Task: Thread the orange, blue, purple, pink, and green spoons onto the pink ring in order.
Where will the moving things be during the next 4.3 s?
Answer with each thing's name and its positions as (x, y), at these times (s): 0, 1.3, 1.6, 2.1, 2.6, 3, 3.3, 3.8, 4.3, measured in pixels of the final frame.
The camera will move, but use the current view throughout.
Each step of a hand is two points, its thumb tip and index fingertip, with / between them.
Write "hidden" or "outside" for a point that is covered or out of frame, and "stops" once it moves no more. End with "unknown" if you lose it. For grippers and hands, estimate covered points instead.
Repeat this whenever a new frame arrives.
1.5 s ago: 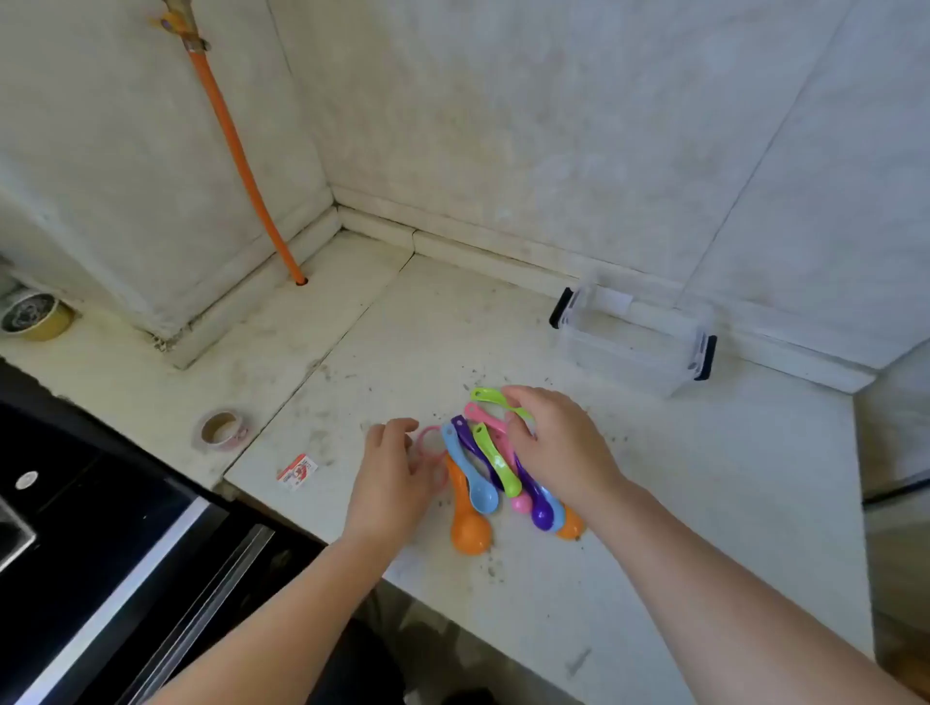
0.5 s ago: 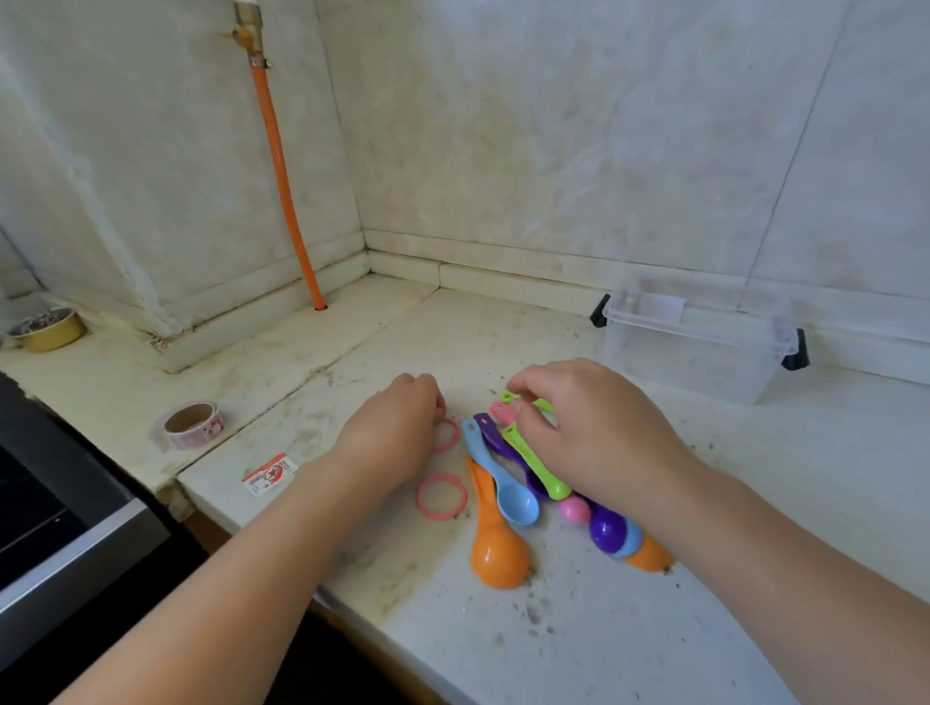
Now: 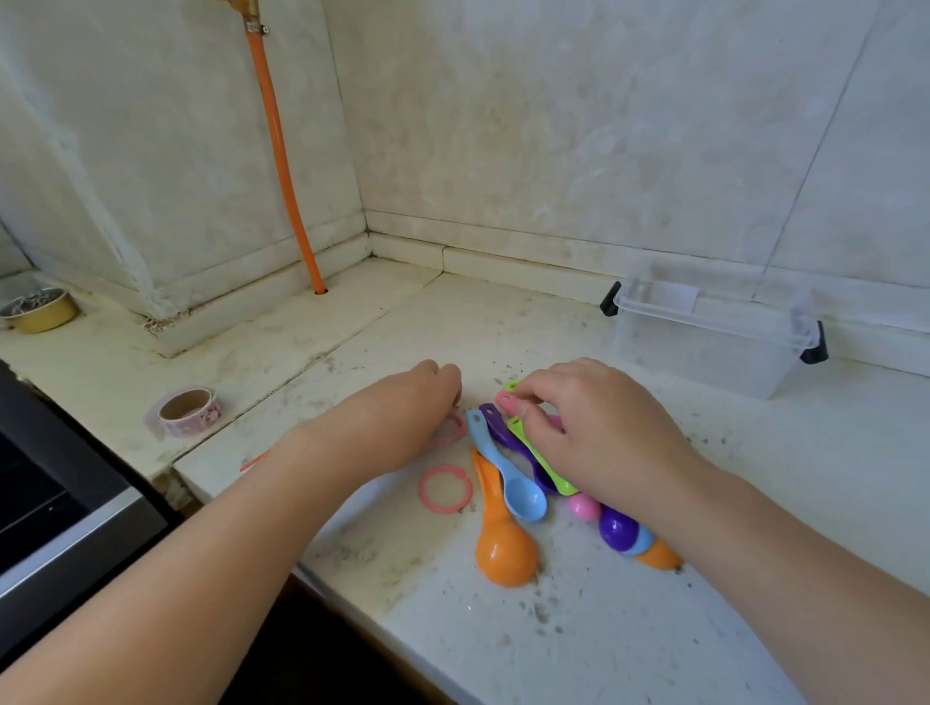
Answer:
pink plastic ring: (448, 430) (533, 319) (543, 329) (558, 333) (559, 286) (650, 296) (632, 316) (628, 329) (629, 338)
orange measuring spoon: (501, 528) (494, 521) (517, 479) (534, 477) (580, 428) (694, 364) (691, 358) (682, 367) (674, 365)
blue measuring spoon: (507, 470) (494, 462) (516, 443) (502, 426) (528, 443) stops
purple measuring spoon: (516, 443) (487, 417) (507, 423) (514, 422) (539, 434) stops
left hand: (440, 412)/(442, 398) (528, 294)/(530, 309) (537, 305)/(542, 315) (546, 316)/(551, 325) (555, 270)/(557, 278) (628, 290)/(646, 279) (612, 305)/(634, 300) (612, 314)/(638, 317) (610, 318)/(630, 326)
right hand: (521, 390)/(519, 403) (464, 493)/(489, 414) (529, 467)/(540, 450) (521, 492)/(539, 472) (573, 418)/(600, 431) (694, 344)/(676, 349) (684, 344)/(665, 350) (678, 352)/(663, 362) (669, 350)/(652, 359)

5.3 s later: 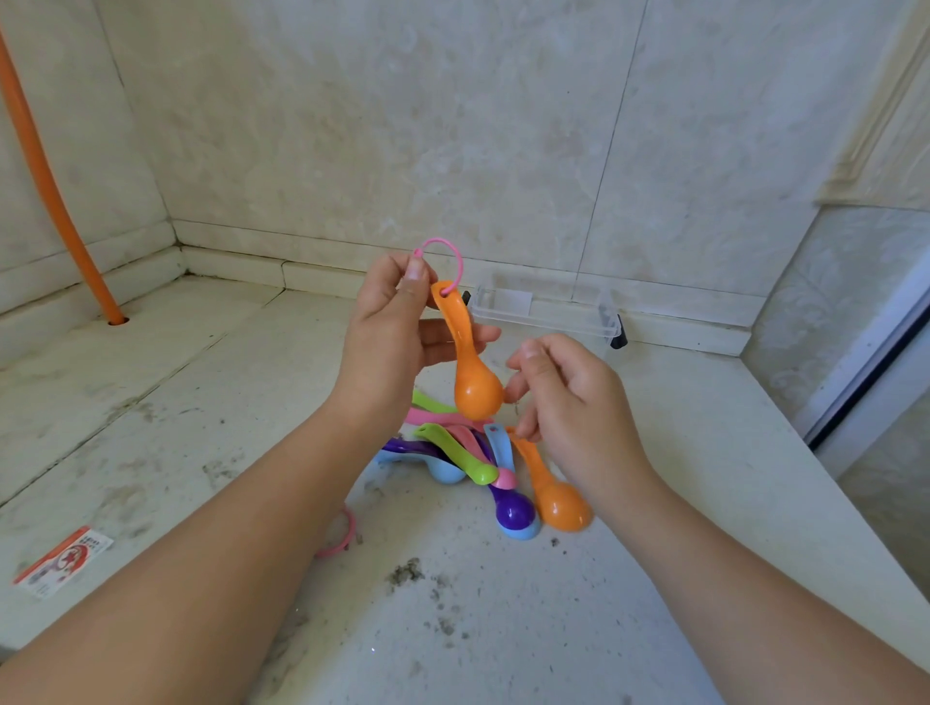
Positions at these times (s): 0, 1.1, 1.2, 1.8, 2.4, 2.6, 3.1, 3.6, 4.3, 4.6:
pink plastic ring: (439, 266) (478, 317) (480, 321) (488, 330) (472, 323) (469, 320) (480, 329) (493, 336) (483, 338) (485, 339)
orange measuring spoon: (469, 360) (442, 378) (442, 380) (447, 391) (430, 393) (430, 390) (436, 396) hidden hidden hidden
blue measuring spoon: (507, 478) (507, 478) (507, 478) (493, 471) (509, 443) (506, 417) (547, 377) (549, 352) stops
left hand: (417, 264)/(434, 289) (455, 303)/(464, 320) (457, 306)/(468, 322) (469, 312)/(481, 326) (450, 308)/(460, 323) (446, 307)/(457, 322) (456, 313)/(468, 328) (480, 318)/(490, 330) (465, 324)/(478, 331) (466, 323)/(478, 331)
right hand: (531, 343)/(510, 371) (484, 435)/(516, 448) (481, 438)/(513, 450) (483, 438)/(499, 449) (516, 410)/(515, 432) (521, 384)/(515, 409) (557, 356)/(539, 357) (546, 361)/(534, 341) (539, 352)/(536, 356) (540, 353)/(537, 357)

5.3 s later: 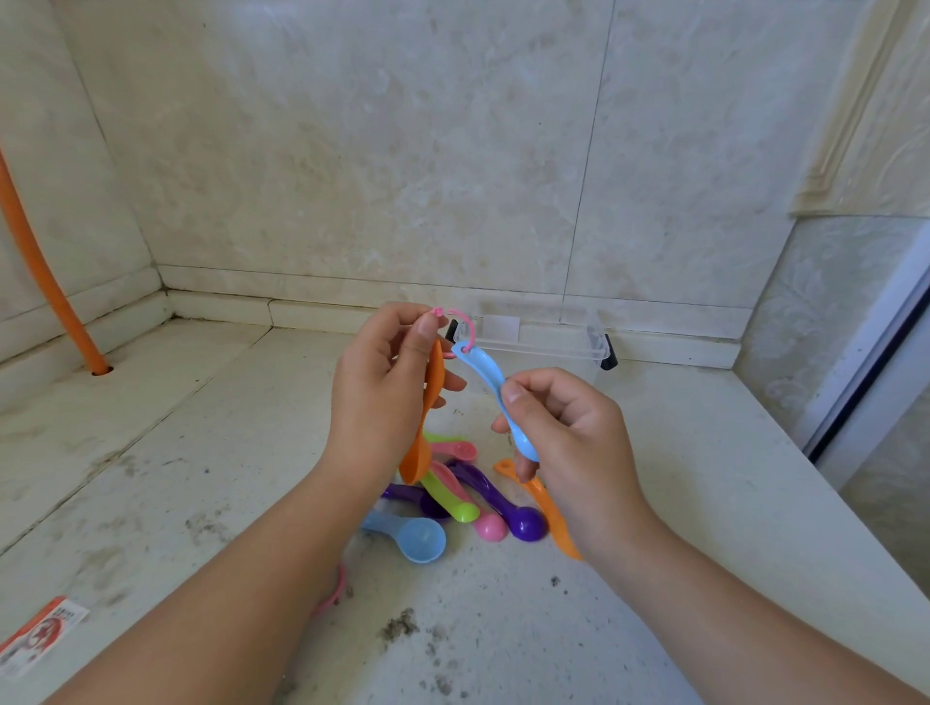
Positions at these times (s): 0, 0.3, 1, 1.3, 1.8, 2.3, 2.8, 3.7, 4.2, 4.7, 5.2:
pink plastic ring: (453, 333) (441, 318) (375, 297) (441, 335) (461, 353) (459, 356) (460, 359) (466, 358) (470, 364) (459, 339) (439, 323)
orange measuring spoon: (423, 419) (439, 412) (382, 391) (405, 389) (442, 387) hidden hidden (447, 383) (442, 382) (437, 382) (426, 417)
blue measuring spoon: (500, 394) (475, 395) (401, 383) (427, 377) (445, 396) (443, 395) (445, 397) (448, 391) (454, 386) (442, 396) (445, 410)
purple measuring spoon: (500, 501) (500, 501) (500, 501) (500, 501) (464, 486) (480, 497) (528, 402) (525, 364) (510, 376) (493, 371) (472, 387)
left hand: (422, 314)/(442, 323) (417, 307)/(440, 322) (368, 296)/(386, 297) (414, 316)/(434, 327) (440, 330)/(459, 342) (436, 334)/(457, 346) (436, 336)/(457, 348) (449, 339)/(460, 353) (461, 346)/(469, 358) (439, 323)/(454, 338) (427, 316)/(446, 332)
right hand: (509, 389)/(498, 397) (486, 402)/(473, 405) (514, 403)/(500, 409) (471, 455)/(478, 471) (475, 458)/(488, 484) (468, 457)/(486, 484) (539, 380)/(532, 391) (528, 376)/(525, 395) (521, 383)/(519, 398) (518, 382)/(510, 399) (480, 425)/(480, 414)

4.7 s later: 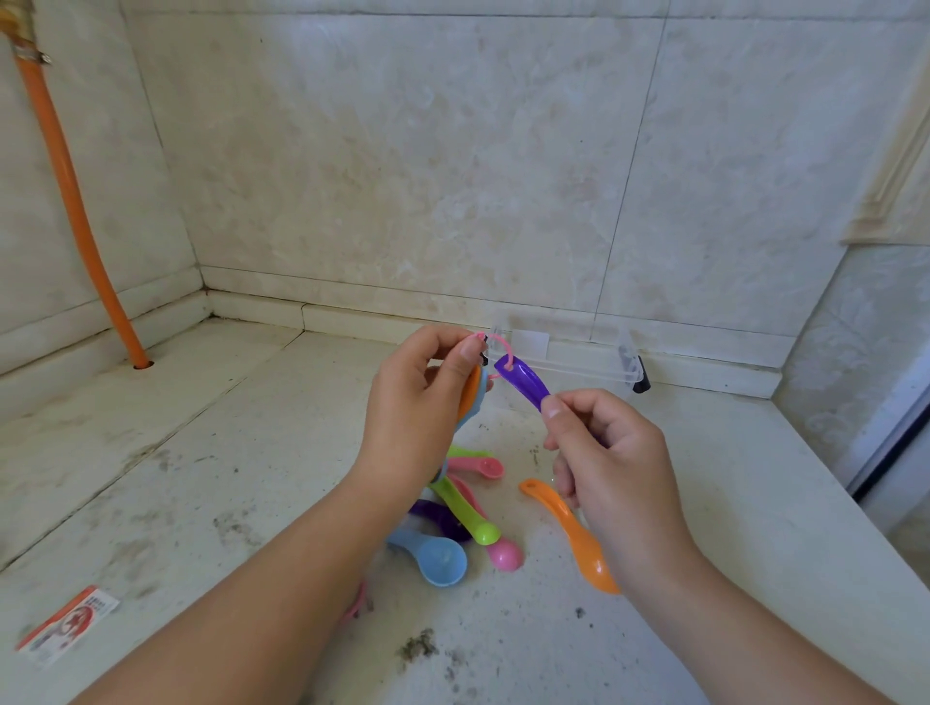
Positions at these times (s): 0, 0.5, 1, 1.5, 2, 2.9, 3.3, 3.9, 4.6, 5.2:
pink plastic ring: (493, 355) (473, 339) (432, 320) (456, 339) (449, 339) (441, 341) (459, 346) (493, 366) (500, 366) (506, 372)
orange measuring spoon: (468, 397) (456, 433) (421, 414) hidden hidden (406, 458) (422, 455) (470, 415) (479, 410) (482, 405)
blue measuring spoon: (472, 411) (474, 427) (436, 405) (436, 398) (433, 398) (426, 402) (442, 409) (478, 420) (485, 420) (491, 415)
purple measuring spoon: (541, 397) (518, 412) (446, 399) (439, 400) (434, 405) (429, 408) (446, 410) (485, 420) (493, 424) (496, 422)
pink measuring spoon: (472, 465) (472, 465) (472, 465) (472, 465) (472, 465) (451, 479) (513, 424) (555, 382) (578, 390) (576, 398)
left hand: (473, 338)/(487, 353) (462, 331)/(480, 347) (416, 315)/(432, 325) (437, 318)/(449, 332) (429, 319)/(443, 328) (422, 318)/(438, 326) (445, 325)/(459, 335) (478, 350)/(492, 350) (480, 355)/(496, 368) (487, 363)/(502, 368)
right hand: (550, 402)/(542, 419) (509, 444)/(509, 432) (499, 447)/(490, 430) (421, 550)/(424, 529) (537, 453)/(514, 435) (500, 467)/(499, 476) (558, 439)/(551, 437) (568, 409)/(556, 419) (571, 400)/(566, 419) (565, 404)/(562, 425)

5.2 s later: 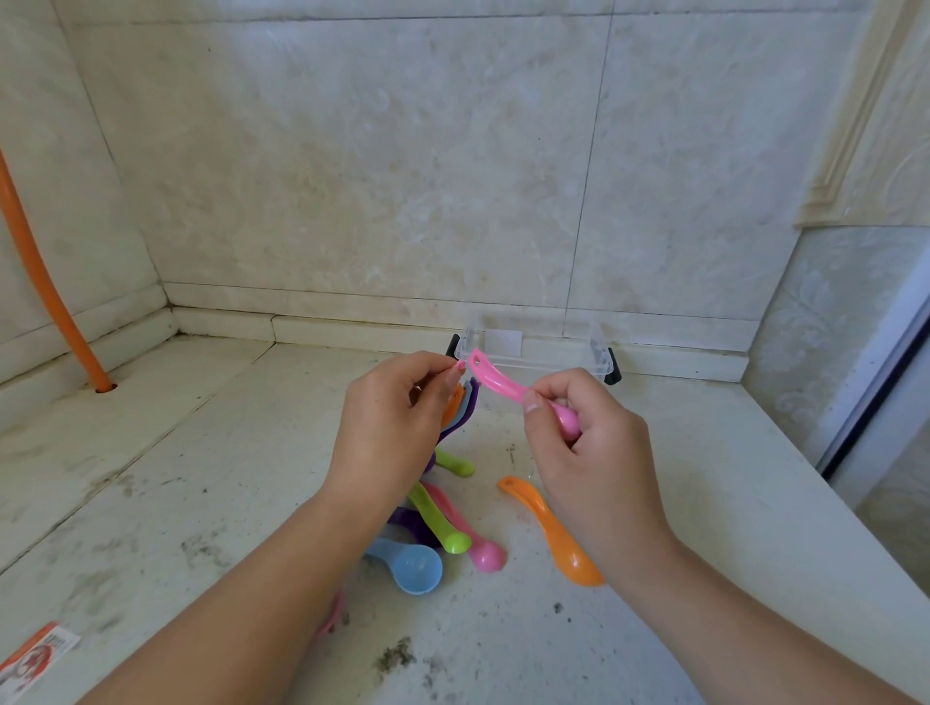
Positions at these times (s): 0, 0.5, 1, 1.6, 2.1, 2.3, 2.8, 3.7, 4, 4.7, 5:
pink plastic ring: (474, 372) (474, 376) (467, 374) (454, 349) (419, 323) (412, 319) (409, 320) (416, 325) (414, 325) (448, 343) (458, 355)
orange measuring spoon: (452, 407) (450, 411) (446, 412) (446, 421) (407, 395) (402, 388) (402, 391) (405, 398) (406, 392) (430, 423) (436, 428)
blue measuring spoon: (461, 416) (459, 418) (453, 419) (459, 419) (415, 395) (409, 391) (411, 395) (414, 399) (413, 399) (443, 418) (451, 424)
purple measuring spoon: (464, 423) (463, 425) (457, 425) (468, 413) (426, 389) (419, 389) (420, 392) (423, 396) (420, 396) (453, 414) (461, 419)
pink measuring spoon: (525, 394) (524, 393) (521, 399) (515, 387) (439, 397) (426, 390) (427, 390) (429, 398) (422, 398) (458, 411) (467, 416)
green measuring spoon: (450, 462) (450, 462) (450, 462) (450, 462) (450, 462) (450, 462) (456, 460) (454, 464) (500, 404) (543, 354) (534, 366)
left hand: (454, 364)/(469, 368) (453, 368)/(466, 372) (445, 368)/(461, 369) (423, 341)/(442, 354) (385, 323)/(409, 333) (378, 321)/(402, 330) (375, 323)/(399, 332) (387, 323)/(408, 336) (388, 324)/(406, 336) (421, 345)/(437, 341) (433, 350)/(445, 354)
right hand: (533, 400)/(529, 421) (532, 397)/(531, 419) (529, 402)/(529, 424) (537, 393)/(533, 404) (498, 422)/(490, 402) (482, 483)/(454, 434) (485, 483)/(497, 495) (477, 470)/(482, 472) (514, 416)/(515, 427) (563, 372)/(553, 375) (557, 376)/(546, 379)

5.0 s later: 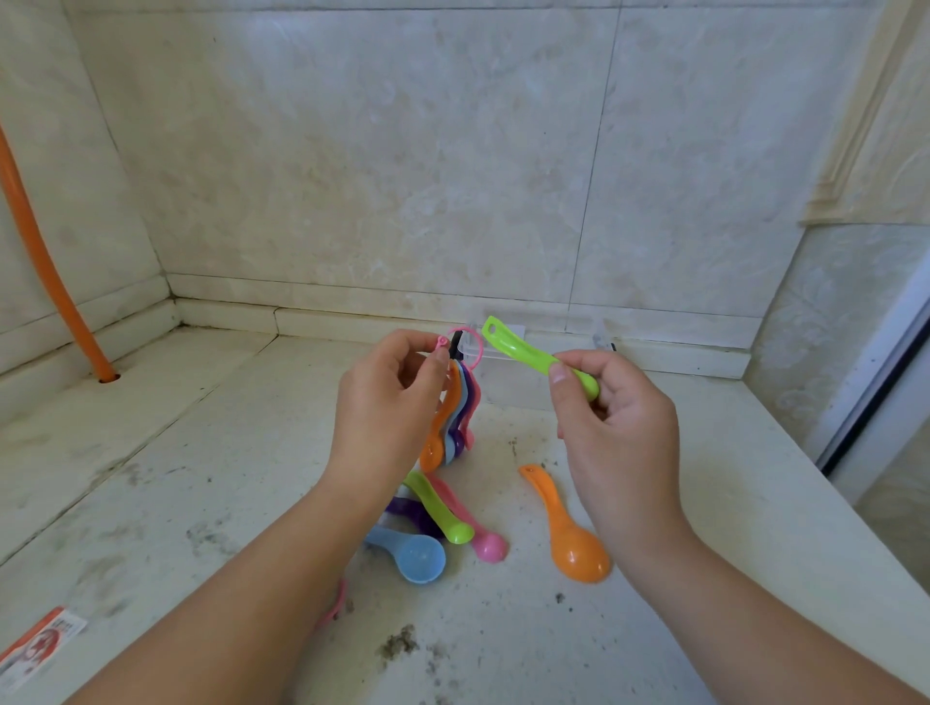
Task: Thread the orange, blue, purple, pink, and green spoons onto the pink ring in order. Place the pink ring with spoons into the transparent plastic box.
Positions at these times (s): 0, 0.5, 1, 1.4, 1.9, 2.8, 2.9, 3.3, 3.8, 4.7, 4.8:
pink plastic ring: (462, 347) (469, 351) (477, 363) (471, 362) (459, 347) (507, 334) (523, 329) (609, 273) (506, 354) (596, 427) (596, 427)
orange measuring spoon: (440, 420) (444, 419) (459, 411) (459, 404) (433, 418) (482, 361) (495, 350) (549, 303) (476, 381) (524, 417) (524, 417)
blue measuring spoon: (455, 416) (457, 419) (466, 417) (465, 411) (445, 416) (523, 346) (530, 341) (561, 313) (487, 390) (536, 426) (536, 426)
purple measuring spoon: (465, 411) (465, 415) (473, 415) (472, 409) (455, 411) (471, 388) (481, 383) (573, 310) (497, 390) (531, 437) (531, 437)
pink measuring spoon: (474, 406) (477, 409) (485, 418) (482, 411) (465, 404) (478, 394) (491, 385) (582, 313) (483, 418) (552, 441) (552, 441)
green measuring spoon: (539, 359) (541, 362) (529, 369) (519, 376) (525, 374) (493, 387) (506, 378) (601, 309) (579, 363) (542, 453) (542, 453)
transparent plastic box: (535, 362) (535, 362) (535, 362) (535, 362) (535, 362) (535, 362) (535, 362) (541, 363) (508, 423) (527, 432) (527, 432)
blue measuring spoon: (405, 551) (405, 551) (405, 551) (405, 551) (405, 551) (405, 551) (405, 551) (405, 551) (405, 551) (372, 549) (376, 547)
purple measuring spoon: (416, 513) (416, 513) (416, 513) (416, 513) (416, 513) (416, 513) (416, 513) (416, 513) (416, 513) (368, 505) (397, 517)
pink plastic ring: (327, 600) (327, 600) (327, 600) (327, 600) (327, 600) (327, 600) (327, 600) (327, 600) (327, 600) (341, 571) (351, 553)
left hand: (437, 343)/(450, 347) (445, 347)/(458, 347) (457, 356)/(471, 351) (445, 355)/(455, 356) (431, 340)/(445, 349) (479, 329)/(493, 339) (478, 311)/(496, 298) (489, 370)/(487, 365) (433, 413)/(440, 381) (327, 546)/(346, 493) (338, 530)/(349, 491)
right hand: (561, 369)/(551, 372) (567, 370)/(553, 375) (555, 374)/(542, 379) (544, 379)/(536, 380) (552, 380)/(541, 394) (463, 368)/(487, 383) (491, 338)/(503, 350) (584, 279)/(600, 304) (505, 379)/(532, 387) (367, 545)/(377, 518) (387, 516)/(400, 502)

